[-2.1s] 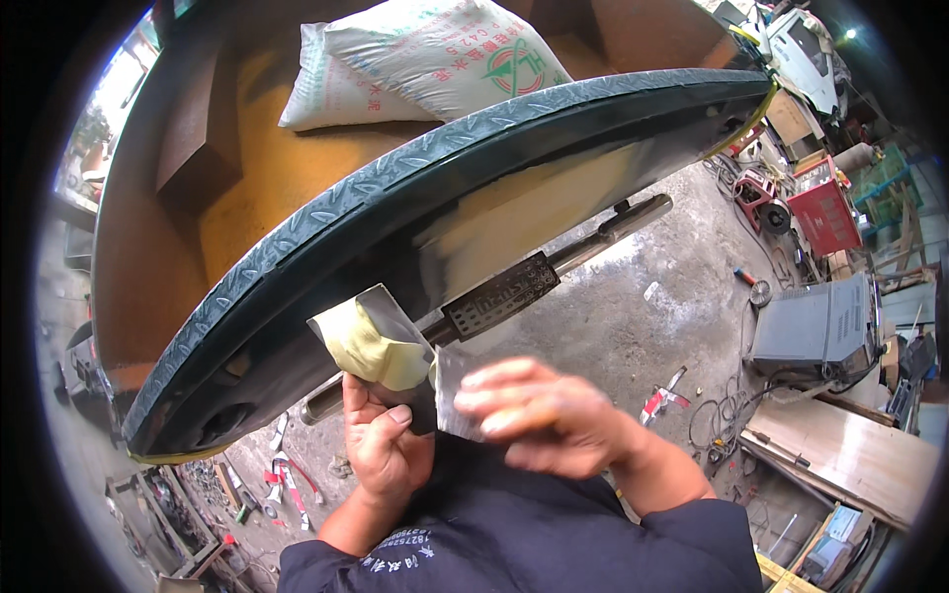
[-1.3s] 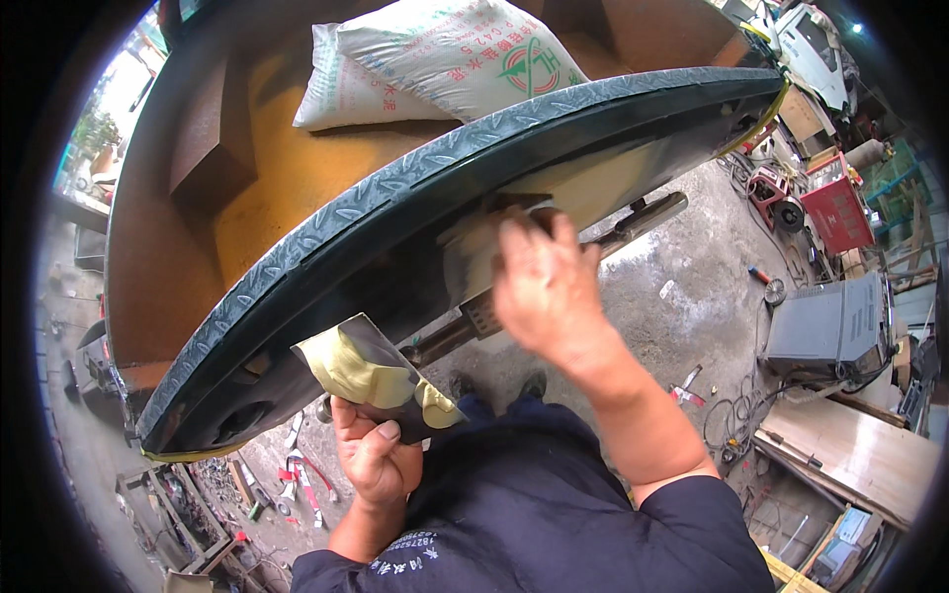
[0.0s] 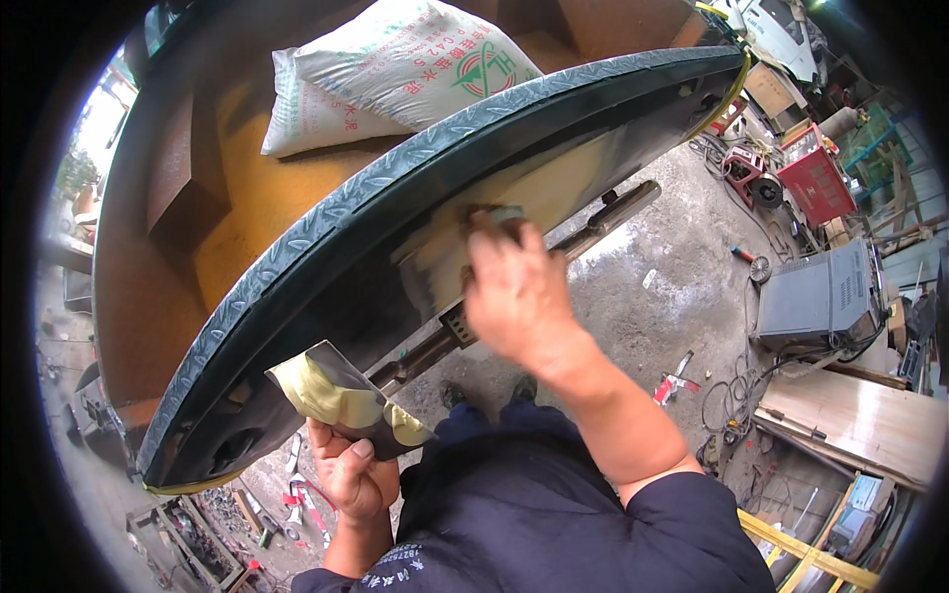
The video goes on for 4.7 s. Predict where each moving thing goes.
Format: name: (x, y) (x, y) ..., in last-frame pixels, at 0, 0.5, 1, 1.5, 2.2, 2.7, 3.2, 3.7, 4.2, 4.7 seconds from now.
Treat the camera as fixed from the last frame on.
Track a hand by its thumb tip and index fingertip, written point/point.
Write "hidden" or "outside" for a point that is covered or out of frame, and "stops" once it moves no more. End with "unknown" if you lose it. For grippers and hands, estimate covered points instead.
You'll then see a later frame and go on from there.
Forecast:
wide metal plate with yellow filler: (347, 400) (332, 376) (347, 396) (338, 393) (371, 365) (586, 433) (555, 475) (496, 552) (544, 516) (466, 528)
small metal putty scraper with dark grip: (497, 221) (394, 426) (556, 199) (532, 228) (533, 397) (626, 459) (628, 474) (577, 507) (572, 529) (529, 583)
left hand: (363, 455)/(316, 390) (357, 442)/(317, 372) (361, 453)/(316, 379) (352, 451)/(306, 377) (385, 432)/(347, 345) (571, 481)/(571, 391) (569, 516)/(512, 490) (531, 559)/outside (512, 554)/(517, 540) (439, 536)/(442, 502)
right hand: (476, 276)/(473, 231) (450, 459)/(420, 431) (532, 230)/(544, 194) (504, 264)/(511, 230) (532, 418)/(529, 382) (624, 443)/(609, 382) (650, 469)/(663, 415) (597, 500)/(602, 449) (575, 511)/(588, 454) (567, 566)/outside

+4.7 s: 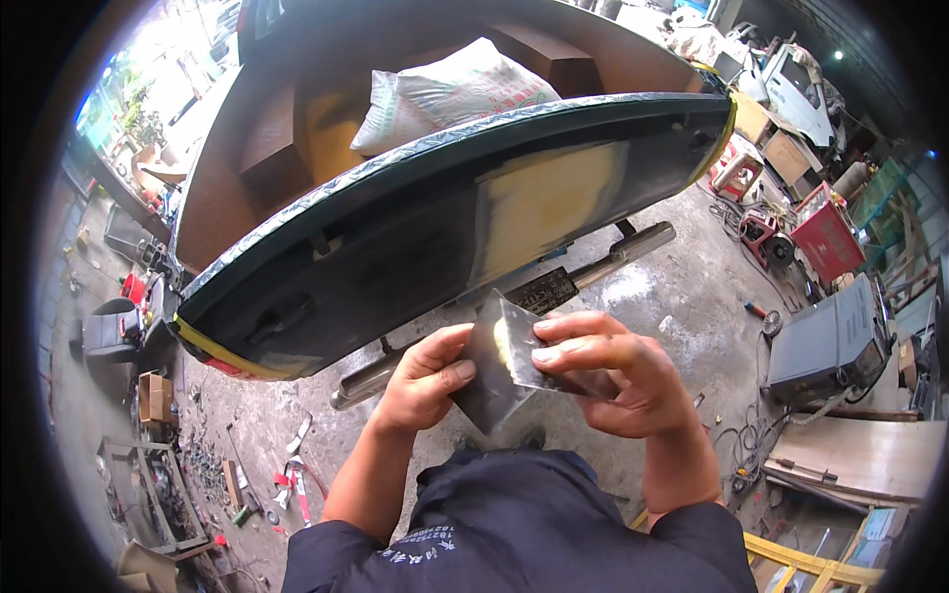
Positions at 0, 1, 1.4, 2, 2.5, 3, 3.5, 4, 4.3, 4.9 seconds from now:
wide metal plate with yellow filler: (494, 363) (498, 288) (445, 296) (395, 296) (395, 310) (395, 318) (399, 306) (387, 307) (384, 302) (381, 299)
small metal putty scraper with dark grip: (552, 360) (547, 304) (597, 269) (515, 198) (506, 195) (503, 205) (501, 219) (498, 240) (495, 252) (489, 269)
left hand: (467, 371)/(480, 326) (474, 325)/(467, 279) (429, 325)/(414, 279) (381, 303)/(374, 275) (383, 318)/(376, 289) (382, 325)/(377, 298) (390, 321)/(383, 291) (378, 326)/(362, 300) stops
right hand: (585, 382)/(567, 351) (555, 346)/(542, 317) (594, 293)/(594, 260) (517, 237)/(504, 205) (505, 235)/(494, 202) (508, 238)/(492, 211) (504, 251)/(491, 229) (497, 264)/(488, 246) (496, 273)/(486, 256) (486, 290)/(480, 275)

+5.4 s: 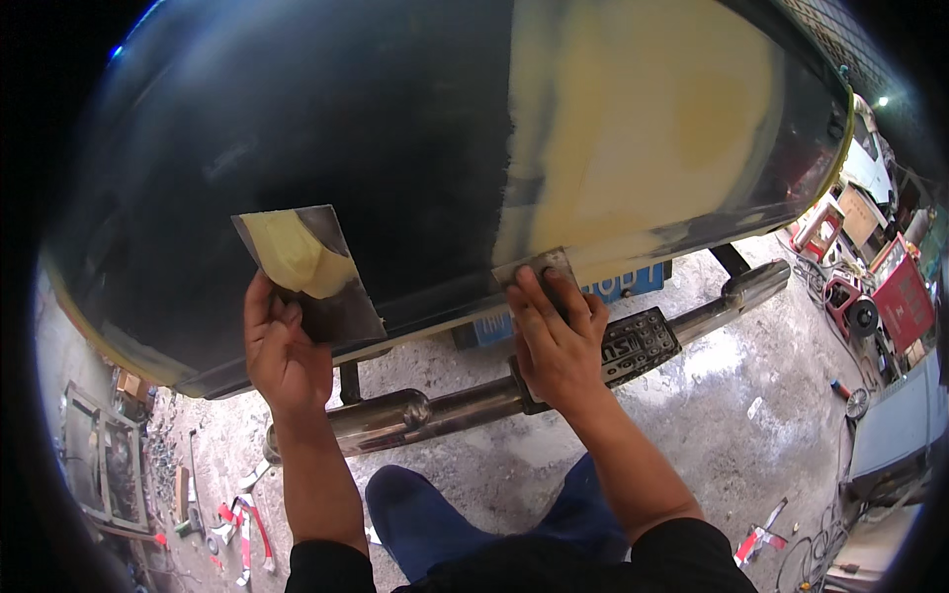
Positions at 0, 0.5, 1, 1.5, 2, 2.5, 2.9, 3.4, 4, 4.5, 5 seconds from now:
wide metal plate with yellow filler: (308, 274) (446, 341) (424, 319) (292, 258) (295, 250) (286, 252) (282, 257) (290, 252) (293, 255) (292, 256) (349, 295)
small metal putty scraper with dark grip: (535, 279) (540, 416) (545, 326) (629, 84) outside (542, 179) (533, 248) (535, 287) (617, 97) (570, 262) (599, 192)
left hand: (284, 321)/(267, 259) (419, 377)/(401, 314) (414, 368)/(387, 310) (284, 311)/(250, 260) (282, 297)/(259, 248) (272, 302)/(249, 252) (270, 308)/(245, 257) (275, 296)/(254, 247) (271, 297)/(259, 248) (278, 304)/(255, 252) (336, 334)/(309, 283)
right hand: (528, 326)/(517, 290) (539, 458)/(534, 412) (550, 395)/(530, 372) (626, 156)/(599, 85) (582, 30)/outside (545, 246)/(517, 184) (526, 303)/(507, 260) (526, 334)/(512, 298) (621, 162)/(607, 95) (560, 306)/(544, 272) (584, 255)/(578, 202)

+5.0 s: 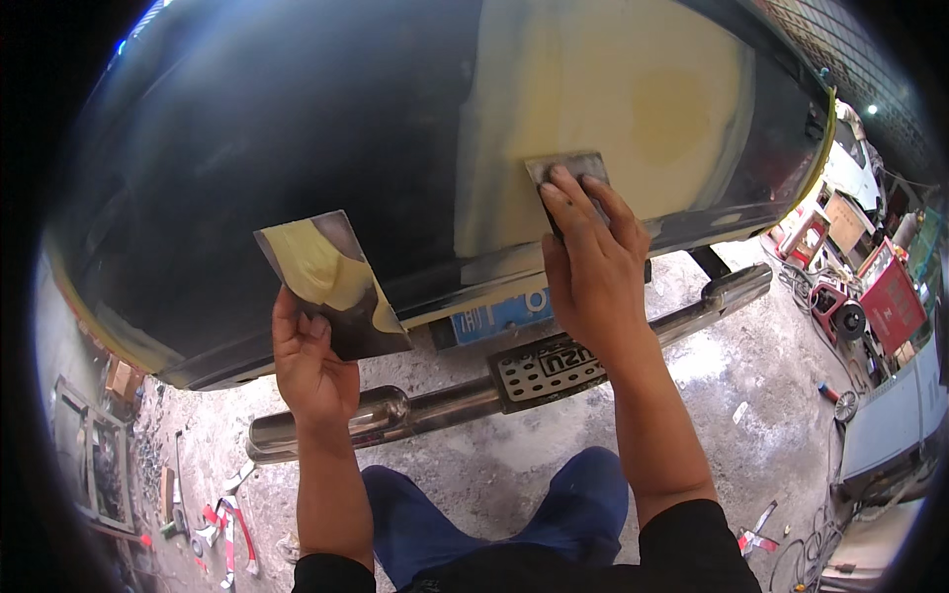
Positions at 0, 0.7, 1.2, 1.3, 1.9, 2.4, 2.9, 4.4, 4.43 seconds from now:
wide metal plate with yellow filler: (331, 285) (331, 303) (326, 307) (329, 309) (335, 312) (420, 350) (365, 366) (379, 366) (381, 366)
small metal putty scraper with dark grip: (568, 187) (552, 261) (552, 266) (536, 258) (533, 268) (505, 386) (599, 256) (523, 272) (523, 275)
left hand: (317, 322)/(294, 272) (314, 341)/(296, 288) (307, 343)/(293, 294) (310, 345)/(295, 293) (316, 347)/(299, 296) (398, 381)/(383, 332) (350, 400)/(332, 347) (360, 396)/(347, 348) (360, 395)/(348, 347)
right hand: (555, 248)/(546, 197) (540, 305)/(531, 271) (537, 304)/(529, 275) (527, 302)/(516, 270) (524, 316)/(514, 280) (515, 442)/(512, 400) (566, 279)/(607, 239) (507, 317)/(505, 280) (507, 319)/(506, 282)

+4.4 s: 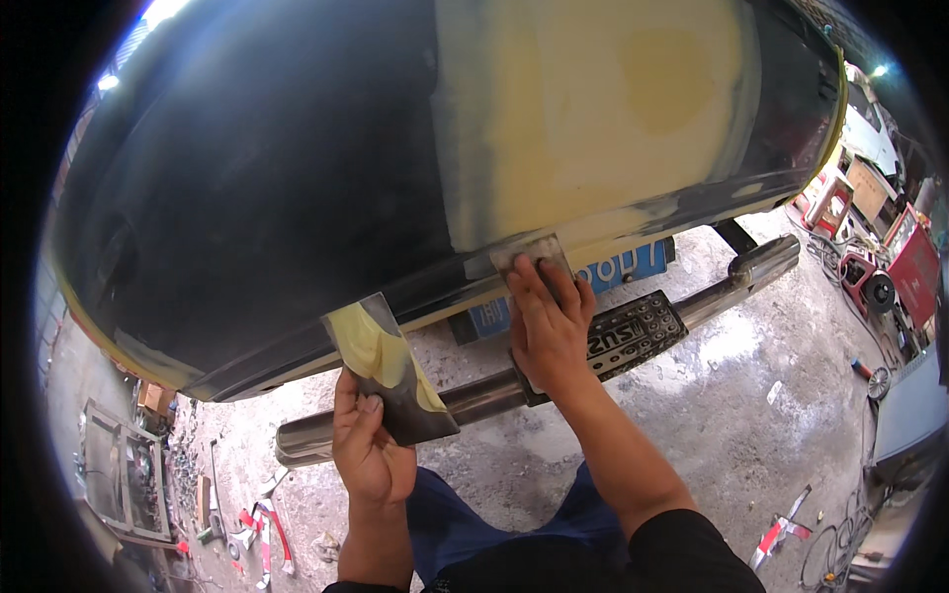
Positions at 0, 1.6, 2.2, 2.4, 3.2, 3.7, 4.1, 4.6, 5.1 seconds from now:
wide metal plate with yellow filler: (390, 369) (541, 363) (517, 413) (524, 389) (291, 213) (286, 191) (284, 190) stops
small metal putty scraper with dark grip: (531, 265) (565, 425) (564, 387) (590, 329) (698, 147) outside outside outside (547, 2)
left hand: (370, 399)/(357, 353) (504, 422)/(510, 371) (488, 416)/(500, 381) (487, 404)/(495, 357) (280, 270)/(250, 227) (268, 239)/(245, 198) (264, 241)/(243, 199) (264, 243)/(240, 205) (254, 247)/(236, 208)
right hand: (519, 312)/(512, 274) (574, 402)/(591, 335) (603, 423)/(567, 374) (611, 373)/(589, 322) (705, 205)/(698, 117) outside outside (584, 1)/outside (588, 41)/outside

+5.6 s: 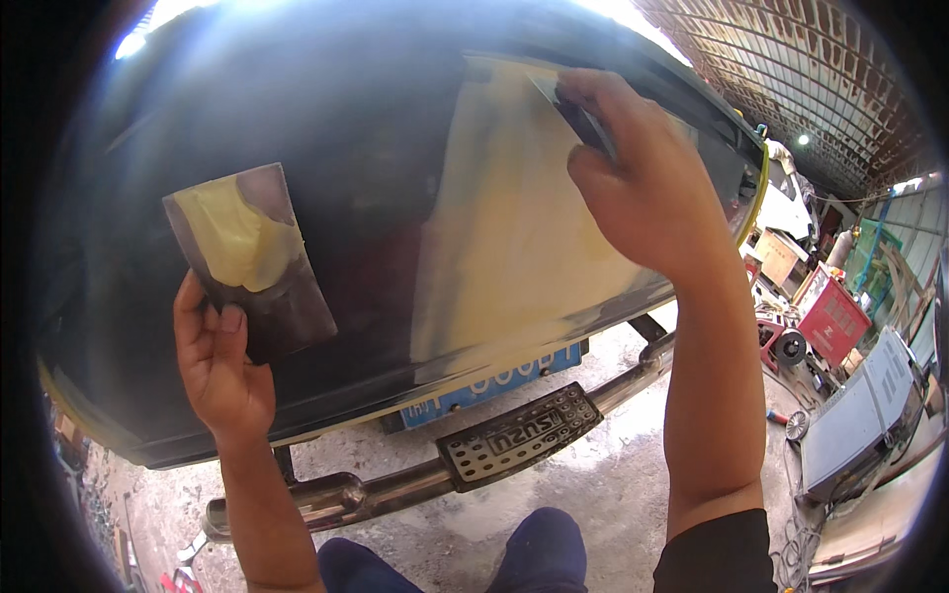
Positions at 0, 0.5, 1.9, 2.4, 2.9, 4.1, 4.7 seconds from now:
wide metal plate with yellow filler: (251, 262) (253, 265) (238, 288) (234, 284) (231, 282) (238, 292) (252, 300)
small metal putty scraper with dark grip: (575, 114) (534, 125) (537, 266) (519, 323) (514, 348) (627, 151) (616, 87)
left hand: (225, 316)/(203, 269) (229, 319)/(206, 272) (215, 349)/(194, 293) (211, 353)/(190, 291) (211, 353)/(187, 290) (226, 349)/(203, 288) (238, 354)/(213, 297)
right hand: (591, 149)/(576, 86) (557, 165)/(536, 100) (548, 317)/(530, 250) (524, 362)/(506, 318) (510, 384)/(500, 348) (617, 191)/(633, 126) (620, 114)/(620, 79)

